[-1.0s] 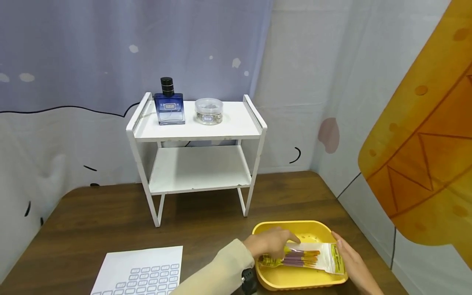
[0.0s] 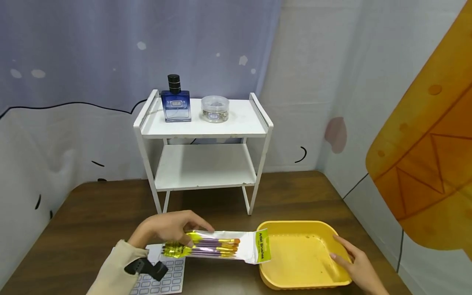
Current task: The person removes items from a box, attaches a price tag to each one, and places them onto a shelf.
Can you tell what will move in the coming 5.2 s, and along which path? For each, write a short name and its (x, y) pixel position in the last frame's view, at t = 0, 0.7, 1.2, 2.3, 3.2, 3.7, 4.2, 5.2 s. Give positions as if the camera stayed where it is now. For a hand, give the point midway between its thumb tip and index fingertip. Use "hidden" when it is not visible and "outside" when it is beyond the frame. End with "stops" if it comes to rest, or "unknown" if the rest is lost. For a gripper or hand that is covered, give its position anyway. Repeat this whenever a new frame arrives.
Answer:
yellow and clear pack of paintbrushes: (217, 246) (211, 262) stops
white sheet of price labels: (142, 270) (142, 270) (142, 270) (144, 271) (122, 242) (193, 241) (220, 240) (236, 234)
small blue-bordered price sticker: hidden hidden hidden (129, 283) (106, 252) (175, 252) (203, 249) (218, 241)
left hand: (203, 238) (195, 256) (190, 253) (128, 258) (108, 218) (166, 211) (192, 210) (211, 236)
right hand: (328, 243) (327, 243) (327, 242) (325, 241) (328, 222) (261, 233) (244, 237) (255, 233)

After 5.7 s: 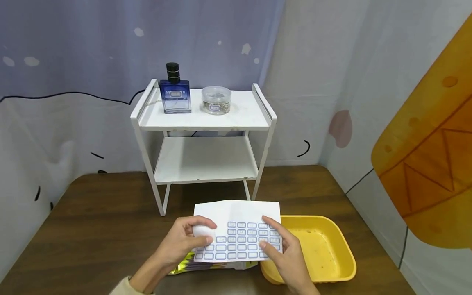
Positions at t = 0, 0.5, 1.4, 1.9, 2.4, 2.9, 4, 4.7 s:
small blue-bordered price sticker: (221, 239) (224, 241) (225, 239) (224, 249) (221, 248) (224, 244) stops
left hand: (213, 234) (215, 238) (219, 237) (218, 249) (216, 247) (220, 244) stops

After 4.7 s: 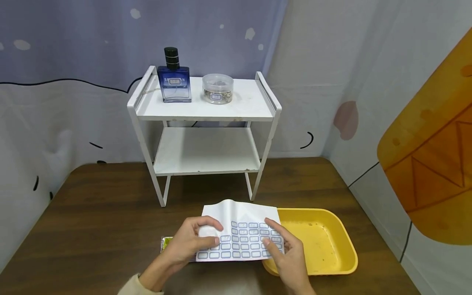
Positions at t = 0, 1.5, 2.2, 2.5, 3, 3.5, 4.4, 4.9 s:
white sheet of price labels: (240, 231) (240, 229) (240, 227) (236, 226) (225, 229) (185, 228) (111, 249) (110, 250)
small blue-bordered price sticker: (225, 238) (223, 235) (219, 231) (213, 226) (200, 219) (159, 217) (85, 240) (82, 226)
left hand: (220, 237) (223, 236) (217, 234) (208, 231) (193, 226) (155, 227) (83, 250) (88, 225)
right hand: (261, 228) (259, 228) (260, 228) (258, 226) (248, 228) (226, 229) (221, 239) (221, 256)

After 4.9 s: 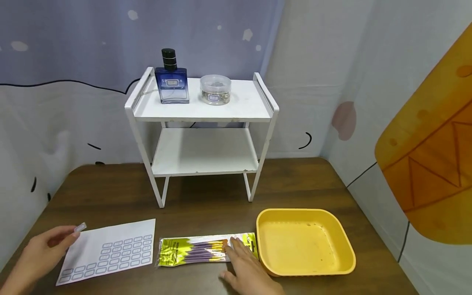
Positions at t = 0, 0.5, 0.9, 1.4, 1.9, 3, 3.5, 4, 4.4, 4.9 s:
small blue-bordered price sticker: (80, 227) (184, 242) (200, 248) (202, 246) (204, 246) (202, 245) (201, 247) stops
left hand: (86, 226) (179, 242) (198, 249) stops

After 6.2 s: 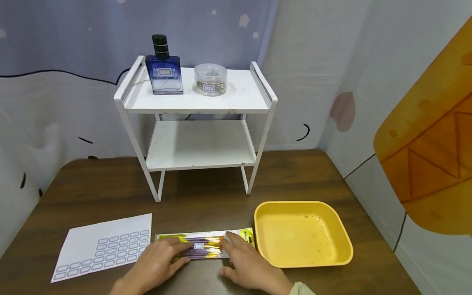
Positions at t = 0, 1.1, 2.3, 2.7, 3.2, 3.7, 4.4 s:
yellow and clear pack of paintbrushes: (205, 244) (203, 247) (203, 251) (202, 255) (207, 238) (213, 192) (204, 163)
small blue-bordered price sticker: (198, 246) (198, 248) (198, 249) (196, 253) (200, 236) (206, 188) (198, 160)
left hand: (190, 250) (123, 145) (125, 117) stops
right hand: (218, 253) (207, 245) (203, 244) (201, 246) (205, 230) (212, 185) (205, 158)

